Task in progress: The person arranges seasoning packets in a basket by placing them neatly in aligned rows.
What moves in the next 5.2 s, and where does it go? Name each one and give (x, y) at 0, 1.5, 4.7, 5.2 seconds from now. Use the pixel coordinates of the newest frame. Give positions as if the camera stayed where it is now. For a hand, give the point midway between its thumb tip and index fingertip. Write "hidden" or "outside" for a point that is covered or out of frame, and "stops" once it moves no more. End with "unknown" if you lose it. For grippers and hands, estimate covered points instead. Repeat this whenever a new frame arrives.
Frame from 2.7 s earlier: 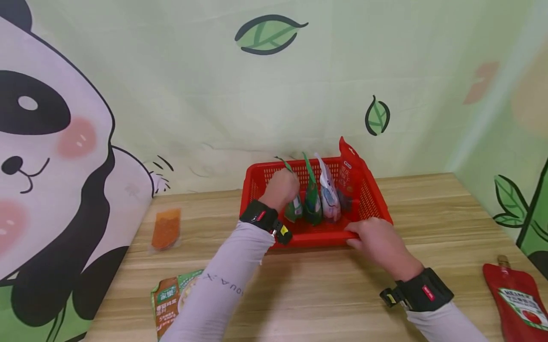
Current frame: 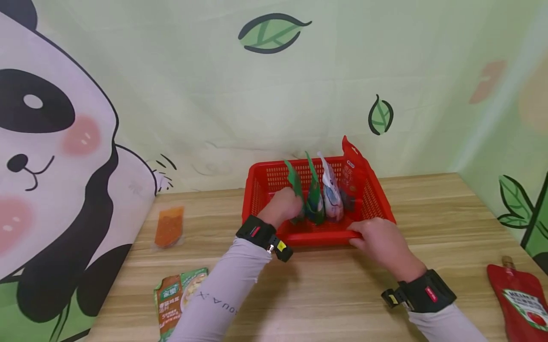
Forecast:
left hand: (297, 204) (291, 226) (288, 233) (288, 232)

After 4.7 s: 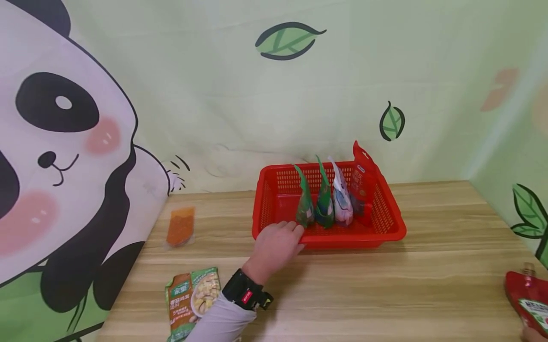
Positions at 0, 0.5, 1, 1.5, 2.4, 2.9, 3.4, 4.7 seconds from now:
red Heinz ketchup pouch: hidden hidden hidden (429, 274) (378, 264) (360, 262) (355, 264) (346, 278)
left hand: (297, 235) (297, 234) (296, 234) (296, 234) (307, 234) (334, 232) (338, 230) (341, 240)

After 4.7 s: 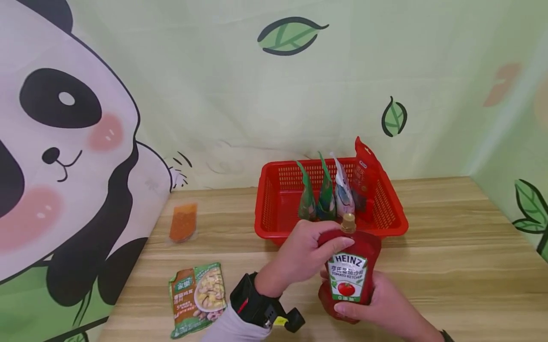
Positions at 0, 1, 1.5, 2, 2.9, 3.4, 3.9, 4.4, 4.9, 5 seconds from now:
red Heinz ketchup pouch: (348, 273) (357, 233) (354, 213) (351, 213) (295, 204) (287, 197) stops
left hand: (343, 235) (344, 215) (350, 212) (340, 225) (289, 184) (282, 177) (286, 177) stops
right hand: (329, 272) (334, 245) unknown

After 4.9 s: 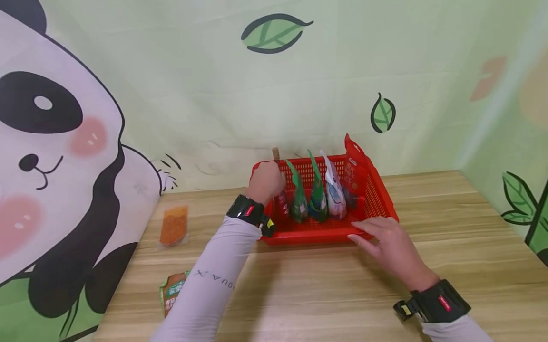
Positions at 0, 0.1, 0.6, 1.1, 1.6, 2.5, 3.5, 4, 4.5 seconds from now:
left hand: (278, 179) (278, 180) (280, 183) (280, 188) (279, 190) (216, 188) (183, 212) (185, 214) (183, 217)

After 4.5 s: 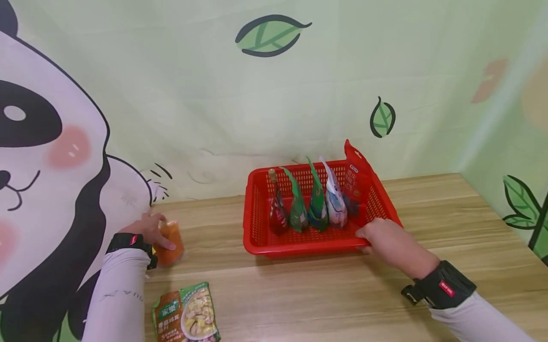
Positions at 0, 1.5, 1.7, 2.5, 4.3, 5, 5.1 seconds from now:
clear packet of orange seasoning: (170, 242) (239, 247) (271, 262) (325, 273) (329, 228) (284, 224) (275, 224)
left hand: (176, 228) (232, 226) (262, 239) (318, 246) (326, 217) (276, 206) (268, 202)
right hand: (350, 243) (325, 241) (311, 250) (302, 263) (311, 249) (337, 243) (342, 243)

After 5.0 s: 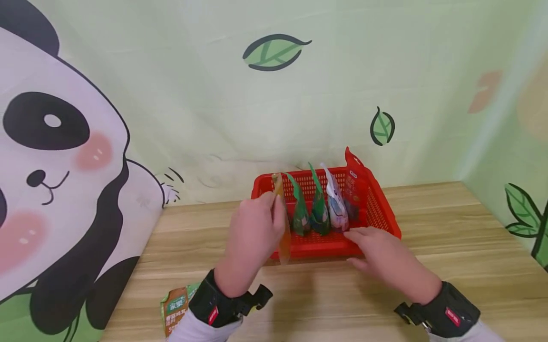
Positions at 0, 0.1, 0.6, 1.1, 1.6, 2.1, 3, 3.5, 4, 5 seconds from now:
clear packet of orange seasoning: (282, 220) (274, 220) (262, 211) (264, 208) (264, 208) (265, 208) (268, 203) stops
green and brown soup mix packet: (176, 309) (176, 309) (176, 309) (176, 309) (176, 309) (176, 309) (176, 309) (176, 309) (194, 312) (194, 312)
left hand: (277, 206) (269, 202) (256, 192) (258, 190) (260, 192) (260, 196) (254, 207) (217, 251) (194, 286) (190, 289)
right hand: (336, 245) (341, 245) (348, 244) stops

